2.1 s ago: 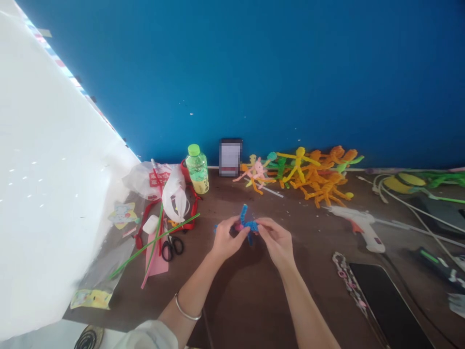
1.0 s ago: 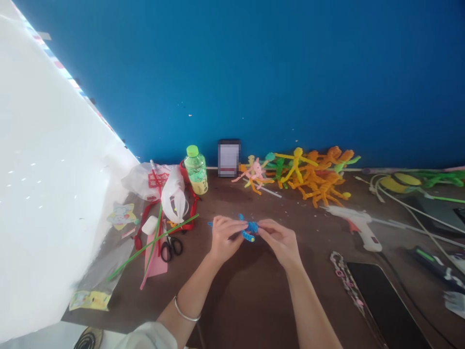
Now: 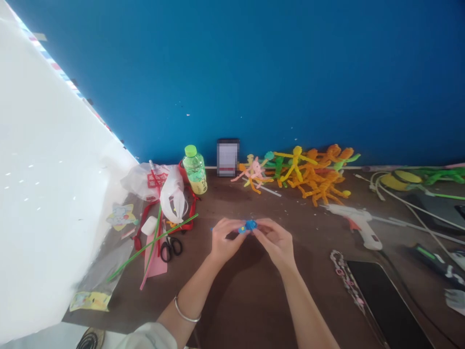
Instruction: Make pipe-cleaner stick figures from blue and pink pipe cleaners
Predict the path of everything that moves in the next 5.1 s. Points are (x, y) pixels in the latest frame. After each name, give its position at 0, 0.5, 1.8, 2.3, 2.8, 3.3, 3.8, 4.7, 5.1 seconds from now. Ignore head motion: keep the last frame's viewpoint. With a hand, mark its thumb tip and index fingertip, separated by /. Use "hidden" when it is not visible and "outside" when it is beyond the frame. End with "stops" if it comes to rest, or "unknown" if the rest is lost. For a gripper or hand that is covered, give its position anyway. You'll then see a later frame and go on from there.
left hand: (247, 231)/(247, 227) (250, 234)/(250, 226) (251, 238)/(249, 230) (252, 240)/(251, 233) (250, 237)/(249, 233) (242, 226)/(241, 214) (241, 222)/(241, 214) (248, 233)/(251, 231) (248, 237)/(251, 237)
right hand: (256, 231)/(256, 225) (257, 229)/(258, 226) (256, 233)/(258, 231) (256, 237)/(256, 234) (255, 236)/(258, 232) (259, 227)/(259, 216) (260, 224)/(258, 218) (263, 227)/(258, 225) (260, 234)/(260, 232)

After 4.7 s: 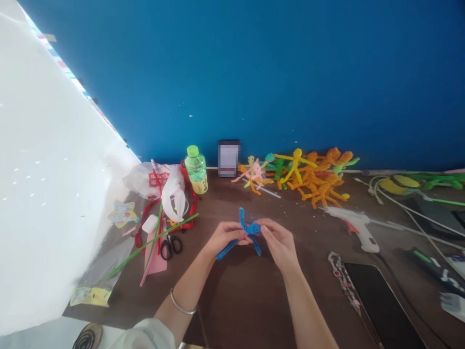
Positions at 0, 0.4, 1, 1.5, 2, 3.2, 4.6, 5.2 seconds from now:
blue pipe-cleaner figure with pink torso: (242, 234) (241, 237) (236, 222) (241, 221) (239, 218) (236, 223) stops
left hand: (247, 232)/(250, 231) (247, 236)/(250, 237) (235, 218)/(236, 212) (241, 225)/(243, 221) (243, 228)/(241, 216) (241, 224)/(240, 230) (238, 222)/(237, 222) (241, 227)/(242, 223)
right hand: (262, 227)/(257, 225) (259, 233)/(259, 232) (254, 225)/(252, 221) (263, 221)/(264, 216) (242, 230)/(244, 225) (250, 232)/(242, 228) (241, 232)/(239, 232) (246, 231)/(245, 231)

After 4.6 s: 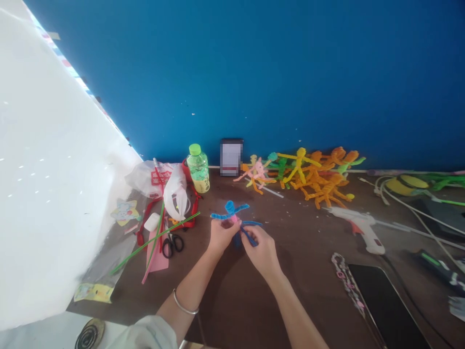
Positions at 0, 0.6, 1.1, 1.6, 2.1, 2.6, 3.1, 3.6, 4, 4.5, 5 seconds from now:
right hand: (243, 232)/(241, 231) (249, 230)/(247, 230) (252, 230)/(247, 224) (251, 224)/(248, 238) (248, 231)/(243, 228) (247, 231)/(246, 230) (248, 232)/(245, 220) (253, 224)/(250, 231) (248, 231)/(245, 229) (248, 232)/(246, 233) (249, 231)/(252, 230)

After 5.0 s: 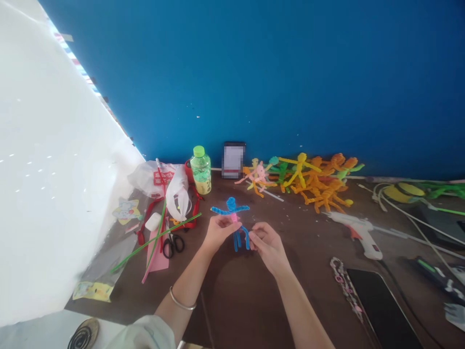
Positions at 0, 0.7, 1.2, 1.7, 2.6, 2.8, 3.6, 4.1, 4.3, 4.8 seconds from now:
blue pipe-cleaner figure with pink torso: (234, 218) (234, 219) (234, 220) (230, 216) (229, 215) (229, 215) (230, 216) (222, 216) (222, 222) (219, 227)
left hand: (241, 224)/(239, 220) (240, 222)/(239, 222) (242, 225)/(239, 222) (238, 220)/(235, 217) (236, 219)/(236, 216) (236, 219)/(236, 216) (236, 221)/(235, 216) (230, 218)/(228, 216) (236, 221)/(233, 219) (234, 218)/(232, 218)
right hand: (250, 232)/(253, 232) (253, 237)/(246, 231) (259, 227)/(259, 227) (249, 233)/(245, 225) (251, 237)/(246, 230) (251, 234)/(248, 229) (255, 229)/(259, 242) (273, 228)/(270, 224) (254, 238)/(258, 224) (241, 245)/(232, 238)

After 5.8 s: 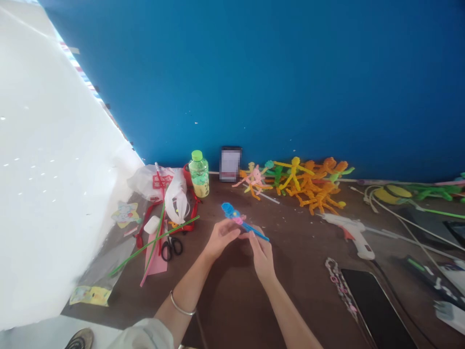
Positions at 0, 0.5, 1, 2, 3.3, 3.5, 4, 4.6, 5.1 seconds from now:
left hand: (239, 231)/(241, 222) (238, 224)/(237, 225) (243, 228)/(243, 227) (239, 226)/(234, 233) (239, 224)/(239, 232) (236, 221)/(236, 229) (237, 222)/(236, 230) (238, 224)/(237, 237) (235, 221)/(237, 228)
right hand: (250, 233)/(240, 237) (251, 232)/(252, 234) (247, 237)/(242, 227) (253, 239)/(240, 234) (245, 235)/(249, 236) (244, 240)/(247, 245) (249, 238)/(243, 231) (250, 232)/(245, 242) (248, 236)/(245, 231)

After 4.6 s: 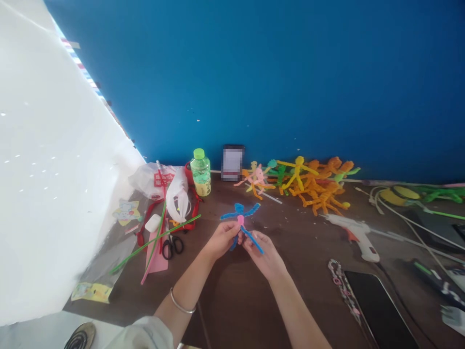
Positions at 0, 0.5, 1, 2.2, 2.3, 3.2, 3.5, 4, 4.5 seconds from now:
blue pipe-cleaner figure with pink torso: (240, 220) (235, 216) (239, 220) (234, 214) (234, 214) (237, 220) (236, 217) (233, 216) (231, 215)
left hand: (240, 224)/(239, 236) (237, 221)/(238, 227) (240, 224)/(242, 225) (234, 219)/(236, 224) (234, 220)/(237, 224) (239, 223)/(242, 222) (239, 221)/(242, 221) (236, 219)/(237, 220) (234, 219)/(237, 219)
right hand: (252, 232)/(247, 242) (250, 236)/(247, 230) (251, 229)/(253, 233) (250, 237)/(243, 228) (250, 238)/(243, 228) (254, 227)/(251, 236) (257, 229)/(261, 227) (258, 232)/(252, 225) (252, 232)/(252, 231)

